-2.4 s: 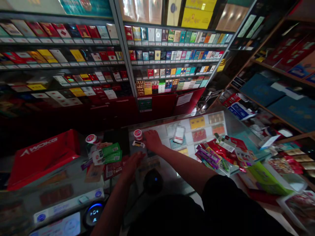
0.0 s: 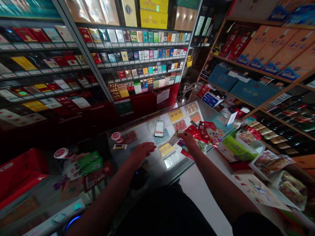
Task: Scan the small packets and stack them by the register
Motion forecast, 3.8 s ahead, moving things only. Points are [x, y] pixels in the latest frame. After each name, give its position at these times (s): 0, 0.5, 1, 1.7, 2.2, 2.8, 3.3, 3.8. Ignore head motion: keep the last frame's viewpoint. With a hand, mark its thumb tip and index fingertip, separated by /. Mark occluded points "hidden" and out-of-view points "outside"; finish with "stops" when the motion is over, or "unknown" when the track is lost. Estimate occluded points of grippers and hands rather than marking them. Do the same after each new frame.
small white and green box: [175, 139] [161, 148] [158, 152] [153, 154] [151, 155] [148, 154] [135, 148] [113, 144]
left hand: [154, 144]/[154, 145] [150, 143]/[153, 149] [149, 144]/[152, 150] [141, 141]/[145, 148] [139, 144]/[143, 149] [134, 145]/[140, 149] [121, 149]/[129, 150] [101, 147]/[111, 148]
right hand: [178, 134]/[179, 135] [166, 145]/[169, 140] [166, 147]/[164, 146] [163, 152]/[161, 151] [161, 154]/[160, 153] [157, 153]/[157, 148] [145, 147]/[145, 142] [119, 144]/[117, 138]

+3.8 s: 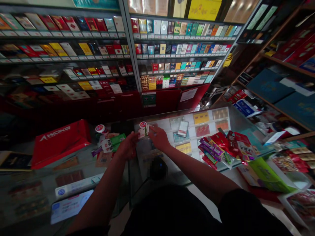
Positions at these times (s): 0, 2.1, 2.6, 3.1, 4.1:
small white and green box: [143, 132] [130, 128] stops
right hand: [149, 133]/[147, 127] [215, 151]/[216, 147] [219, 152]/[220, 150] [220, 152]/[219, 152] [215, 163]/[212, 161]

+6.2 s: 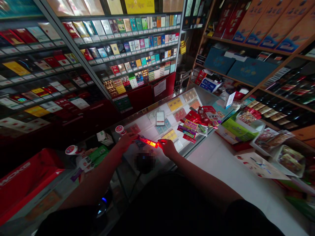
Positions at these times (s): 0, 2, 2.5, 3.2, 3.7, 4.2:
long purple candy stick pack: [147, 142] [118, 153] [128, 147] hidden hidden hidden
long purple candy stick pack: [187, 130] [187, 130] [188, 129] [190, 128] [191, 127] [190, 123]
left hand: [139, 135]/[138, 136] [110, 150]/[108, 152] [144, 129]/[143, 130] [181, 125]/[179, 128] [183, 124]/[181, 128] [182, 120]/[179, 122]
right hand: [158, 144]/[156, 144] [166, 142]/[165, 144] [190, 134]/[189, 135] [196, 131]/[194, 133] [196, 131]/[194, 134] [195, 128]/[195, 131]

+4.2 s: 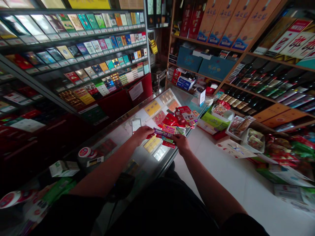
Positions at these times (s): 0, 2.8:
long purple candy stick pack: [163, 134] [119, 168]
left hand: [156, 131]/[153, 132] [104, 166]/[103, 167]
right hand: [170, 137]/[172, 139] [131, 166]/[130, 166]

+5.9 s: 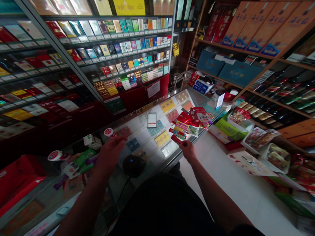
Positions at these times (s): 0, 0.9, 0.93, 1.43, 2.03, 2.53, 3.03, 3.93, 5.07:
red candy stick pack: [177, 140] [166, 134] [166, 134] [157, 136] [148, 137] [144, 141] [139, 144] [133, 145] [97, 147]
right hand: [180, 145]/[181, 143] [172, 138]/[172, 136] [171, 138]/[171, 135] [166, 138]/[164, 137] [157, 141]/[156, 138] [153, 145]/[151, 141] [148, 150]/[145, 147] [142, 149]/[139, 147] [143, 150]/[142, 147]

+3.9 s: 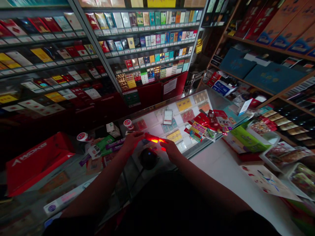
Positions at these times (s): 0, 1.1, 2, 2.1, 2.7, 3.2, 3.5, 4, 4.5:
red candy stick pack: [153, 138] [118, 134] stops
green candy stick pack: [195, 137] [195, 137] [195, 137] [195, 137] [196, 136] [185, 134] [176, 136] [171, 136] [168, 134]
left hand: [147, 135]/[145, 135] [121, 134]/[118, 134] [119, 135]/[116, 133] unknown
right hand: [159, 144]/[156, 141] [160, 144]/[158, 142] [175, 141]/[174, 139] [181, 140]/[180, 138] [199, 140]/[199, 137] [187, 138]/[187, 135] [181, 139]/[180, 136] [176, 137]/[177, 136] [173, 137]/[174, 135]

